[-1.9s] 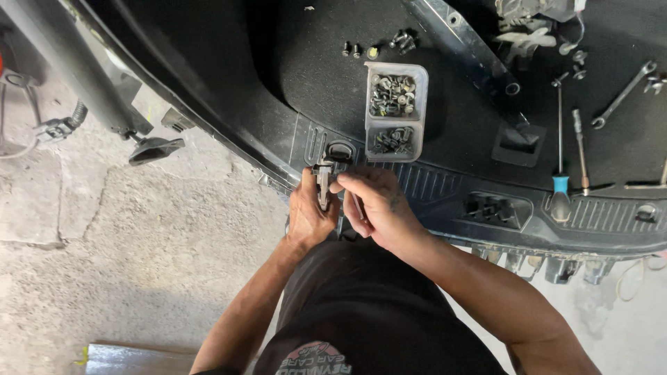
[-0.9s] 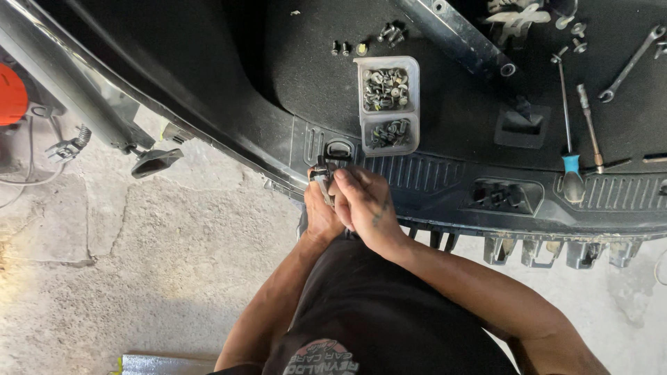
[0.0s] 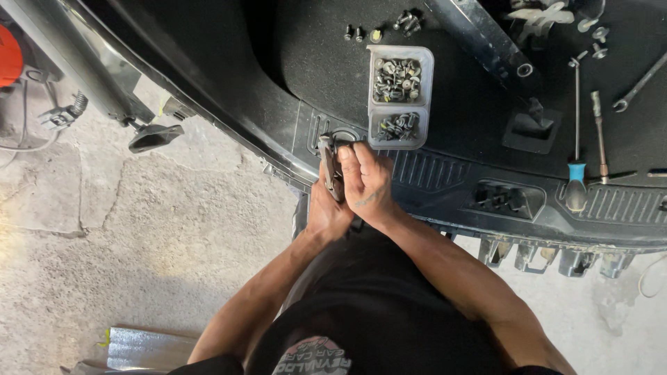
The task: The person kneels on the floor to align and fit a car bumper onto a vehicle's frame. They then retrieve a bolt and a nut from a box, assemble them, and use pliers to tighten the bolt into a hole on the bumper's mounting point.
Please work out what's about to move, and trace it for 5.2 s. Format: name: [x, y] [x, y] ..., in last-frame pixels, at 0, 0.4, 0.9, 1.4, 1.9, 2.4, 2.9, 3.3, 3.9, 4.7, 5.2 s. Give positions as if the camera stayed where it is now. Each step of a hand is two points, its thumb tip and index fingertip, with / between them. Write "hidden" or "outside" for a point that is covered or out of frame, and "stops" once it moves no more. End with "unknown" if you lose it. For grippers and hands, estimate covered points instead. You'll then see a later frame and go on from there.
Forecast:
rusty locking pliers: [330, 172] [342, 181] [351, 186] [346, 174] [348, 174] [345, 171] [343, 172] [343, 175] [347, 174] [341, 191] [345, 176]
silver L-shaped hex key: hidden hidden [371, 138] [371, 151] [387, 176] [384, 183] [378, 182] [375, 162] [373, 151] [367, 165] [384, 138]
small silver bolt: hidden hidden hidden hidden hidden hidden hidden hidden hidden [364, 162] [359, 149]
left hand: [357, 181]/[342, 156] [359, 211]/[363, 198] [363, 220]/[370, 210] [356, 207]/[354, 189] [352, 197]/[346, 171] [344, 188]/[331, 157] [346, 188]/[334, 162] [347, 189]/[341, 165] [352, 190]/[345, 173] [345, 221]/[344, 215] [354, 201]/[351, 182]
right hand: [343, 148]/[348, 158] [353, 143]/[358, 140] [379, 140]/[377, 132] [386, 153]/[377, 158] [378, 152]/[369, 166] [375, 156]/[367, 170] [367, 159]/[359, 167] [368, 160]/[361, 166] [372, 162]/[363, 168] [393, 165]/[377, 158] [379, 138]/[379, 134]

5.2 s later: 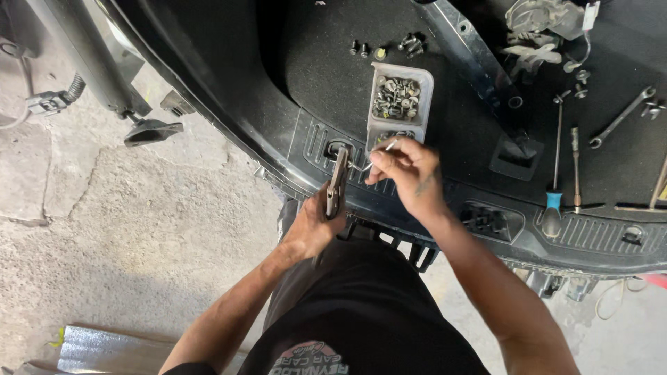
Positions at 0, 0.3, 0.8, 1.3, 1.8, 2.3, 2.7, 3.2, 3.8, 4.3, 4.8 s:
rusty locking pliers: [336, 190] [339, 188] [340, 179] [337, 173] [341, 173] [343, 168] [346, 171] [345, 172] [346, 171] stops
silver L-shaped hex key: [377, 157] [366, 157] [366, 156] [357, 149] [355, 141] [352, 136] [360, 140] [362, 142] hidden hidden [373, 146]
small silver bolt: [351, 165] [354, 157] [354, 148] [351, 145] [353, 141] [353, 136] [356, 140] [358, 142] [359, 141] [360, 143] [365, 142]
left hand: [343, 215]/[340, 196] [346, 217]/[344, 201] [348, 208]/[342, 191] [344, 203]/[339, 190] [350, 203]/[345, 189] [353, 199]/[347, 188] [356, 199]/[349, 188] [350, 197]/[338, 181] [347, 197]/[337, 176] stops
right hand: [373, 157]/[373, 153] [371, 172]/[364, 164] [370, 171]/[366, 144] [371, 152]/[364, 140] [365, 141]/[366, 119] [375, 154]/[364, 136] [366, 148]/[363, 132] [369, 141]/[367, 149] [363, 146]/[361, 144] [365, 142]/[366, 148] [360, 151]/[364, 145]

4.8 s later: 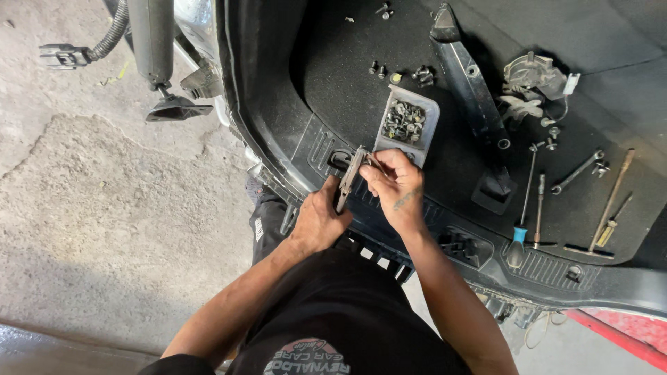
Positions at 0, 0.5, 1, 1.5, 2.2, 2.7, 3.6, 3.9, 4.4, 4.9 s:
rusty locking pliers: [348, 184] [348, 188] [348, 187] [348, 188] [333, 192] [343, 197] [330, 164] [332, 95] [353, 90] [348, 97]
silver L-shaped hex key: [376, 166] [378, 169] [377, 172] hidden hidden hidden [417, 181] [414, 169] [435, 153] [444, 140]
small silver bolt: [368, 160] [369, 164] [367, 162] [367, 159] [377, 162] [393, 165] [418, 171] [414, 161] hidden hidden
left hand: [345, 211]/[338, 189] [352, 221]/[349, 206] [350, 217]/[346, 197] [353, 221]/[351, 206] [345, 217]/[350, 205] [342, 228]/[367, 215] [348, 178]/[345, 167] [347, 117]/[324, 92] [352, 119]/[341, 82] [368, 180]/[369, 179]
right hand: [363, 168]/[367, 163] [369, 169]/[371, 160] [364, 167]/[371, 160] [370, 167]/[371, 156] [386, 169]/[382, 155] [369, 157]/[351, 154] [425, 173]/[417, 170] [425, 162]/[418, 159] [438, 139]/[434, 137] [445, 128]/[438, 125]

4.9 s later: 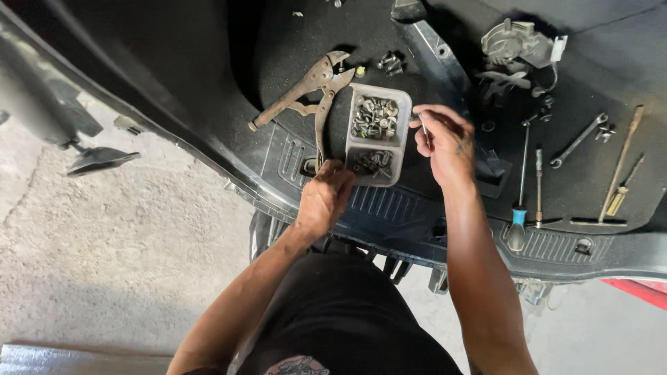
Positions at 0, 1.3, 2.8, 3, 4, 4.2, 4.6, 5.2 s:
small silver bolt: hidden hidden [374, 179] [373, 181] [359, 185] stops
left hand: [349, 180]/[351, 178] [349, 196]/[349, 187] [374, 187]/[374, 176] [373, 188]/[374, 178] [361, 192]/[361, 185] stops
right hand: [424, 114]/[417, 112] [377, 133]/[381, 133] [379, 184]/[382, 177] [378, 186]/[382, 179] [402, 135]/[402, 127] [396, 123]/[396, 113] [396, 123]/[397, 113] [396, 129]/[395, 122]

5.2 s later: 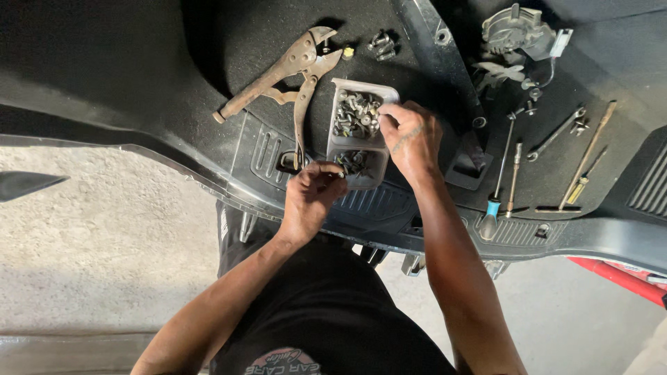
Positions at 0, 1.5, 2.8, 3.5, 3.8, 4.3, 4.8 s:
small silver bolt: [341, 175] [338, 174] hidden hidden hidden [337, 206] [334, 203]
left hand: [343, 183]/[341, 174] [338, 183]/[337, 171] [339, 213]/[340, 206] stops
right hand: [383, 115]/[382, 107] [389, 112]/[388, 105] [367, 141]/[374, 126] [371, 167]/[355, 152] [377, 178]/[366, 167] [385, 166]/[377, 155] [368, 163]/[370, 167]

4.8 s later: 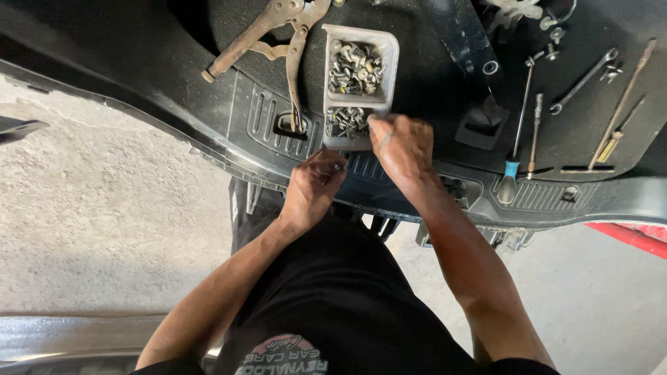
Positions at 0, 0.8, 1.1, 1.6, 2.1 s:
clear two-compartment plastic box of fasteners: [359, 89] [359, 89] [356, 85] [365, 29] [377, 2]
left hand: [341, 174]/[342, 169] [337, 147]/[342, 115] [293, 170]/[293, 159] [260, 235]/[261, 228] [227, 291]/[235, 268]
right hand: [373, 125]/[375, 129] [390, 120]/[394, 99] [377, 122]/[372, 114] [387, 84]/[389, 73] [365, 123]/[369, 121]

